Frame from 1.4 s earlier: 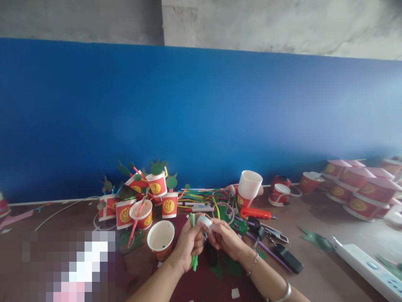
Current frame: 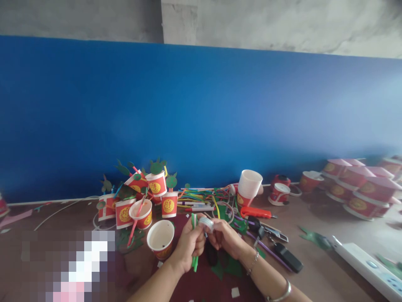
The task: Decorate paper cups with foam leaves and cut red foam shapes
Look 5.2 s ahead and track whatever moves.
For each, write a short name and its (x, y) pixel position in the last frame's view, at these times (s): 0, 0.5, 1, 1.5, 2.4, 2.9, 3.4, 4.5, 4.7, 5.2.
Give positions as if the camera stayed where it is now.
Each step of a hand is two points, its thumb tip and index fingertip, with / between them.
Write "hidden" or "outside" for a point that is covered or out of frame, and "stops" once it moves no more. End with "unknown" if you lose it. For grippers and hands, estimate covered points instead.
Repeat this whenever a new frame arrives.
bunch of green straws: (195, 243) (195, 243) (195, 243) (195, 244) (194, 242) (198, 230) stops
left hand: (204, 221)/(204, 221) (205, 222)/(205, 223) (205, 221)/(204, 222) (205, 222)/(205, 223) (204, 220)/(203, 216) (208, 227)/(211, 224) (209, 228)/(213, 226) (209, 227)/(212, 225) (207, 225)/(211, 223) (210, 228)/(214, 227)

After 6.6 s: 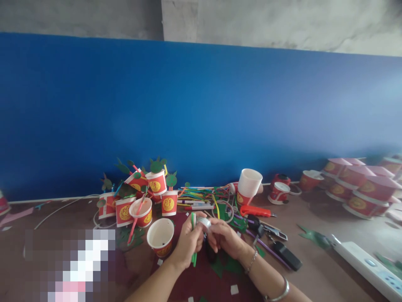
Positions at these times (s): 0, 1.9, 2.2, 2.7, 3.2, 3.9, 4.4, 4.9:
bunch of green straws: (194, 240) (202, 231) (202, 231) (201, 231) (199, 239) (198, 243) stops
left hand: (204, 221)/(204, 219) (212, 228)/(210, 232) (211, 227)/(210, 233) (211, 229)/(210, 233) (208, 232)/(207, 235) (211, 223)/(206, 232) (210, 226)/(209, 230) (210, 229)/(208, 232)
right hand: (210, 227)/(207, 231) (209, 222)/(202, 214) (209, 222)/(202, 214) (213, 222)/(205, 213) stops

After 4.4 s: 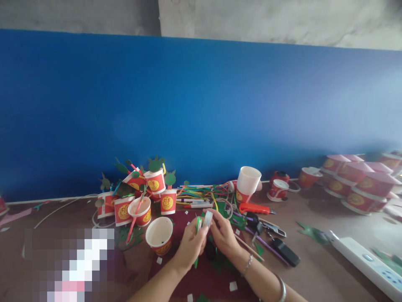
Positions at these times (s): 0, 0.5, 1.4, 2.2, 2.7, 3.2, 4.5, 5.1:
right hand: (209, 220)/(203, 212) (210, 220)/(205, 212) (212, 220)/(205, 208) (210, 219)/(204, 207) (210, 219)/(204, 216) (207, 218)/(203, 221) (208, 220)/(203, 216) (212, 215)/(208, 223)

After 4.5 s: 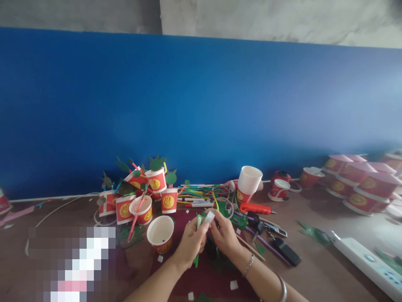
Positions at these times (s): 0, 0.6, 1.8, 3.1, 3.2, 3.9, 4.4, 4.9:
bunch of green straws: (198, 240) (198, 242) (193, 235) (201, 237) (202, 238) (206, 243) (200, 235) (202, 222)
roll of clear tape: (209, 218) (212, 221) (210, 217) (217, 214) (217, 214) (217, 215) (217, 218) (216, 220)
left hand: (209, 220)/(205, 229) (207, 224)/(207, 230) (204, 214)/(200, 219) (206, 217)/(210, 221) (208, 219)/(212, 223) (214, 224)/(213, 232) (207, 215)/(208, 223) (207, 220)/(209, 223)
right hand: (209, 219)/(204, 215) (213, 214)/(209, 223) (209, 218)/(210, 217) (214, 208)/(211, 209) (213, 208)/(210, 209) (210, 210)/(208, 212) (210, 214)/(208, 220) (207, 216)/(205, 221)

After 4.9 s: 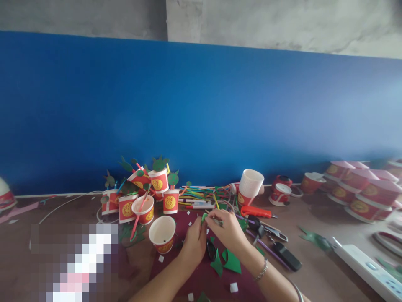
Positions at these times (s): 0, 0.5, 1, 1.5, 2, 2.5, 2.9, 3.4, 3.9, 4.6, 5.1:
bunch of green straws: (203, 223) (205, 220) (202, 221) (202, 221) (202, 221) (203, 220) (203, 220) (203, 220) (203, 221) (205, 240) (209, 256)
roll of clear tape: (217, 221) (216, 222) (215, 222) (215, 222) (215, 222) (215, 221) (214, 221) (215, 221) (215, 221) (216, 222) (212, 228)
left hand: (208, 222)/(210, 225) (206, 223)/(209, 228) (206, 220)/(206, 225) (206, 218)/(207, 225) (204, 219)/(205, 218) (205, 219)/(208, 221) (204, 217)/(206, 223) (204, 216)/(204, 230) (205, 215)/(206, 226) (215, 225)/(216, 241) (222, 242)/(225, 263)
right hand: (208, 218)/(207, 222) (206, 218)/(208, 223) (212, 221)/(206, 211) (210, 220)/(207, 212) (209, 220)/(206, 212) (209, 220)/(207, 214) (210, 219)/(207, 214) (209, 220)/(206, 214) (211, 219)/(206, 213) (221, 228)/(207, 213) (220, 241)/(203, 223)

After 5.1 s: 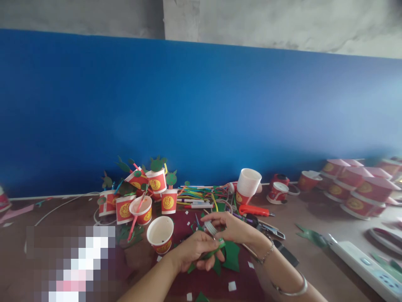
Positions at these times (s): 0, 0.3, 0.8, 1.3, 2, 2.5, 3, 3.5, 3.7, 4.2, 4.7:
bunch of green straws: (207, 255) (207, 255) (205, 252) (201, 247) (201, 237) (199, 235) (203, 239) (209, 244) (212, 242) (218, 251) (198, 241)
roll of clear tape: (210, 227) (209, 226) (208, 221) (208, 220) (215, 219) (216, 219) (214, 221) (211, 224) (210, 223) (212, 218) (211, 222)
left hand: (220, 241)/(223, 262) (221, 241)/(223, 262) (219, 237)/(219, 249) (211, 222)/(215, 236) (208, 220)/(208, 228) (208, 219)/(208, 227) (210, 222)/(212, 236) (220, 233)/(219, 252) (221, 235)/(219, 255) (224, 247)/(221, 264) (209, 219)/(209, 231)
right hand: (218, 240)/(201, 223) (216, 230)/(203, 218) (206, 224)/(202, 214) (205, 218)/(203, 211) (213, 224)/(208, 214) (216, 225)/(211, 219) (215, 233)/(206, 221) (214, 216)/(206, 212) (213, 214)/(206, 210) (211, 212)/(207, 205) (211, 218)/(206, 210)

